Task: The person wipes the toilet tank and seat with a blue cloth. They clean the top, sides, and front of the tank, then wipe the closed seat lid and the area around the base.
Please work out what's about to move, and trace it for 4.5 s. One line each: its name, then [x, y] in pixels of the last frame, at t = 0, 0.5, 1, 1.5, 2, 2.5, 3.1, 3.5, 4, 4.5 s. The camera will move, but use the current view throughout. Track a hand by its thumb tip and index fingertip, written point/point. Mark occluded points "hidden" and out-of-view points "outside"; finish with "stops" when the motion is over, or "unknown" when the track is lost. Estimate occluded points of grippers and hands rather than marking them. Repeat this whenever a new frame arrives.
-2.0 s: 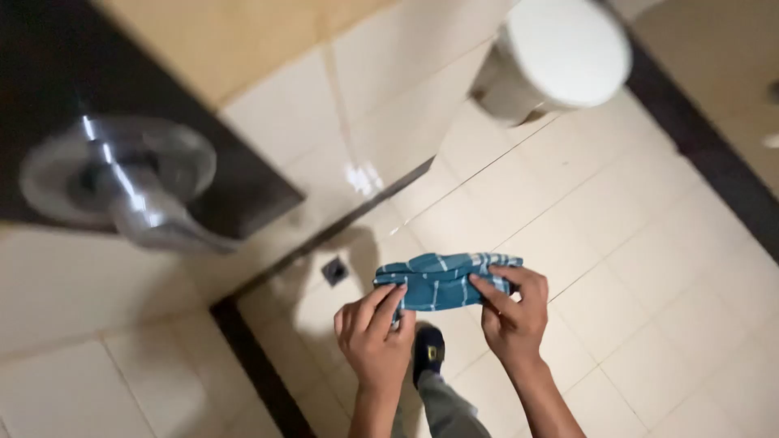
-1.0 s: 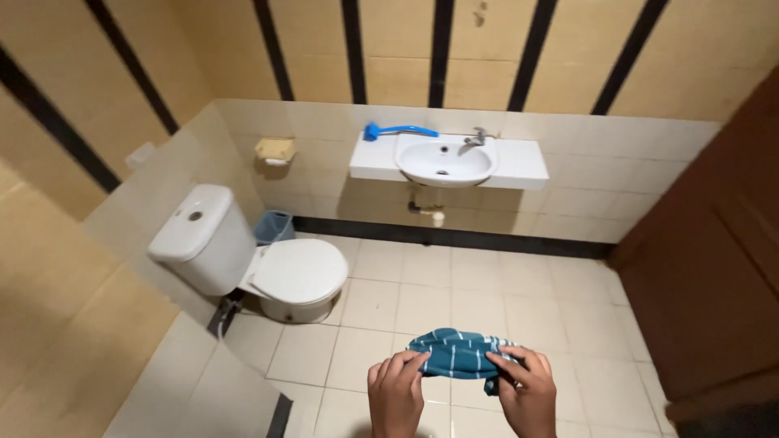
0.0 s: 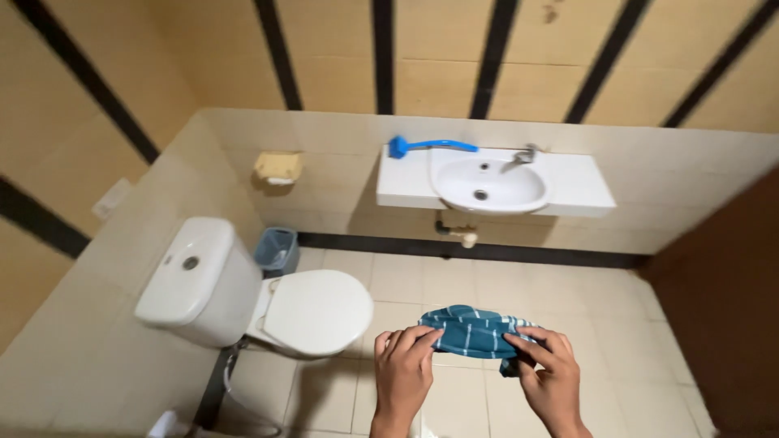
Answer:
blue checked cloth: [472, 333] [389, 250] [356, 220] [296, 207] [211, 210] [186, 216] [164, 272] [158, 284] [156, 288] [161, 293]
left hand: [430, 349]/[438, 331] [364, 273]/[364, 258] [340, 253]/[338, 238] [276, 230]/[271, 219] [189, 237]/[182, 225] [180, 239]/[166, 229] [162, 291]/[149, 289] [164, 302]/[154, 299] [171, 311]/[148, 308] [178, 311]/[155, 311]
right hand: [523, 358]/[508, 334] [436, 252]/[418, 238] [395, 206]/[375, 201] [334, 198]/[314, 192] [251, 201]/[229, 196] [218, 199]/[202, 198] [192, 251]/[176, 254] [181, 268]/[162, 267] [164, 279]/[147, 284] [176, 280]/[156, 292]

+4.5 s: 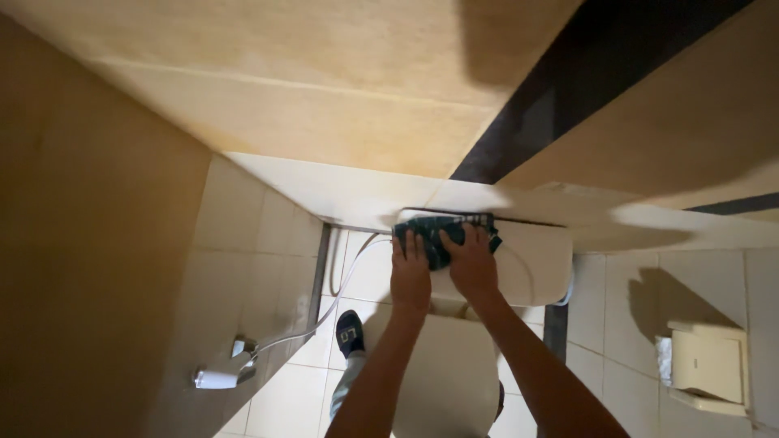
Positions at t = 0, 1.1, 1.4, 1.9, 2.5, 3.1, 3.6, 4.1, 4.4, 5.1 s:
blue checked cloth: [441, 237] [438, 239] [438, 238] [435, 242] [435, 235] [432, 236] [431, 250] [430, 242] [431, 262] [435, 256]
left hand: [417, 261]/[416, 235] [421, 267]/[412, 243] [423, 261]/[412, 236] [421, 272]/[409, 248] [422, 259]/[410, 236] [420, 257]/[409, 236] [415, 275]/[404, 251] [413, 275]/[403, 248] [414, 290]/[405, 263] [416, 281]/[409, 254]
right hand: [459, 256]/[441, 234] [449, 261]/[436, 235] [450, 257]/[435, 230] [449, 262]/[433, 239] [446, 258]/[432, 230] [441, 262]/[428, 233] [432, 277]/[430, 246] [432, 268]/[427, 241] [434, 290]/[432, 260] [439, 281]/[436, 253]

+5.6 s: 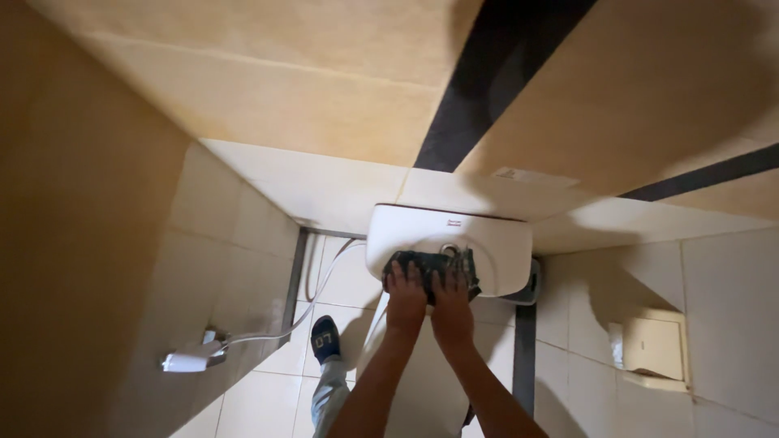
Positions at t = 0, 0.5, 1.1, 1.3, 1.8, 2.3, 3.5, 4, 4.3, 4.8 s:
blue checked cloth: [432, 270] [445, 269] [461, 269] [461, 257] [457, 243] [464, 268] [491, 264] [495, 237] [499, 234] [496, 242]
left hand: [417, 289]/[414, 266] [435, 291]/[427, 265] [448, 289]/[441, 267] [445, 279]/[438, 259] [443, 269]/[440, 243] [446, 290]/[444, 267] [478, 284]/[481, 259] [484, 253]/[491, 232] [487, 247]/[494, 227] [487, 261]/[491, 239]
right hand: [439, 302]/[437, 271] [448, 307]/[452, 266] [467, 291]/[472, 263] [466, 271]/[468, 249] [462, 258]/[465, 246] [472, 285]/[476, 261] [500, 291]/[510, 260] [509, 260]/[519, 232] [514, 253]/[523, 226] [505, 271]/[518, 242]

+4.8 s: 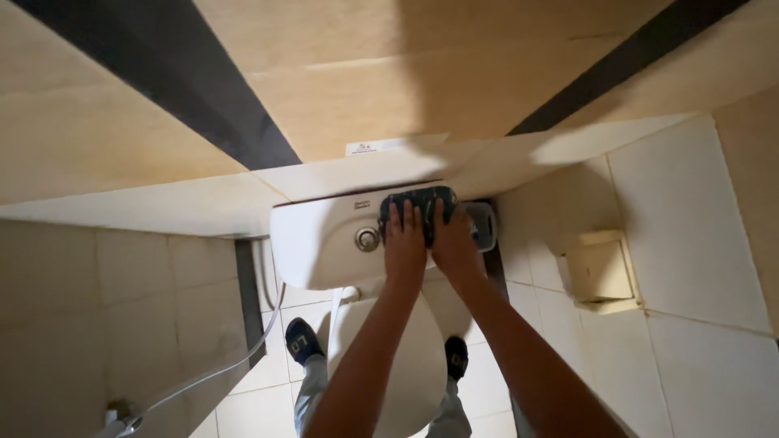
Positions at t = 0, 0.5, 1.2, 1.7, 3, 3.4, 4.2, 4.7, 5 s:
blue checked cloth: [421, 207] [421, 196] [421, 218] [423, 243] [326, 289] [351, 318] [397, 334] [359, 386] [371, 410]
left hand: [416, 230]/[414, 205] [422, 216]/[422, 192] [416, 253]/[420, 220] [410, 270]/[416, 242] [310, 304]/[315, 289] [334, 345]/[331, 335] [372, 356]/[376, 341] [325, 395]/[328, 378] [337, 422]/[344, 403]
right hand: [439, 234]/[443, 200] [434, 218]/[446, 184] [436, 234]/[448, 206] [440, 266]/[442, 235] [348, 315]/[338, 288] [373, 332]/[354, 316] [418, 345]/[406, 328] [363, 417]/[362, 386] outside/[378, 412]

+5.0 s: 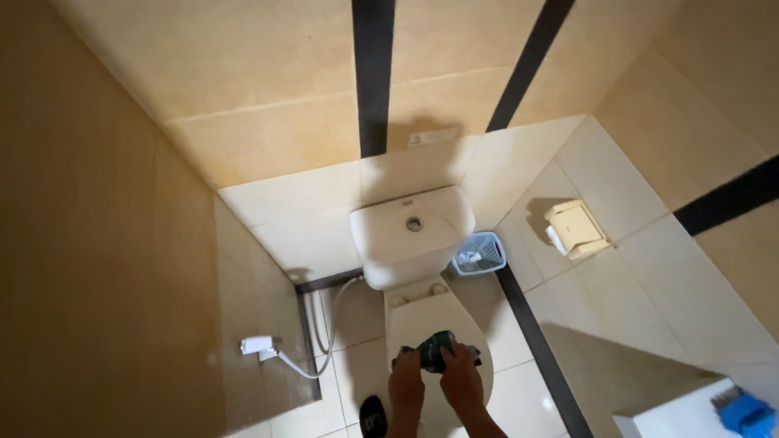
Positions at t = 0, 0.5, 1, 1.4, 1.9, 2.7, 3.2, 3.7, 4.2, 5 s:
blue checked cloth: [437, 352] [457, 402] outside outside [442, 429] [447, 395] [446, 383] [447, 387] stops
left hand: [412, 370]/[416, 352] [432, 422]/[435, 401] outside outside outside/[421, 429] [425, 408]/[429, 394] [430, 396]/[430, 375] [447, 406]/[431, 380] [450, 402]/[434, 378] [439, 399]/[438, 375]
right hand: [449, 370]/[444, 348] [474, 422]/[466, 394] outside outside outside/[449, 428] [456, 409]/[453, 390] [450, 398]/[447, 375] [446, 402]/[448, 381] [451, 406]/[449, 385] [454, 407]/[452, 384]

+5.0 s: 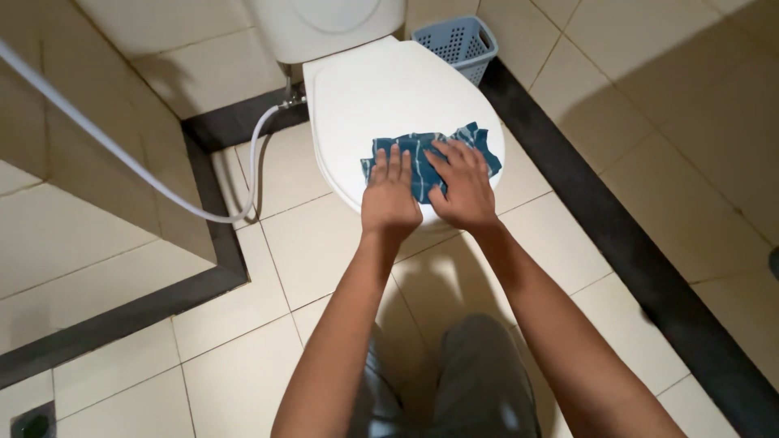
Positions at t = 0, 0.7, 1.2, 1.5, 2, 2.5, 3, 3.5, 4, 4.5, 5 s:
blue checked cloth: [428, 163] [430, 165] [423, 142] [415, 121] [418, 132] [420, 158] [422, 146] [424, 146] [425, 151] [425, 155] [435, 166]
left hand: [410, 192]/[403, 150] [401, 189]/[408, 155] [387, 165]/[394, 131] [384, 142]/[390, 113] [385, 155]/[390, 121] [403, 181]/[392, 145] [408, 155]/[402, 123] [407, 149]/[403, 125] [404, 156]/[407, 134] [404, 155]/[408, 134] [418, 169]/[422, 145]
right hand: [437, 190]/[429, 153] [435, 195]/[432, 158] [433, 167]/[427, 128] [424, 147]/[419, 109] [426, 157]/[421, 116] [427, 180]/[423, 138] [426, 147]/[425, 130] [427, 146]/[422, 127] [428, 155]/[423, 135] [433, 150]/[429, 136] [442, 160]/[450, 136]

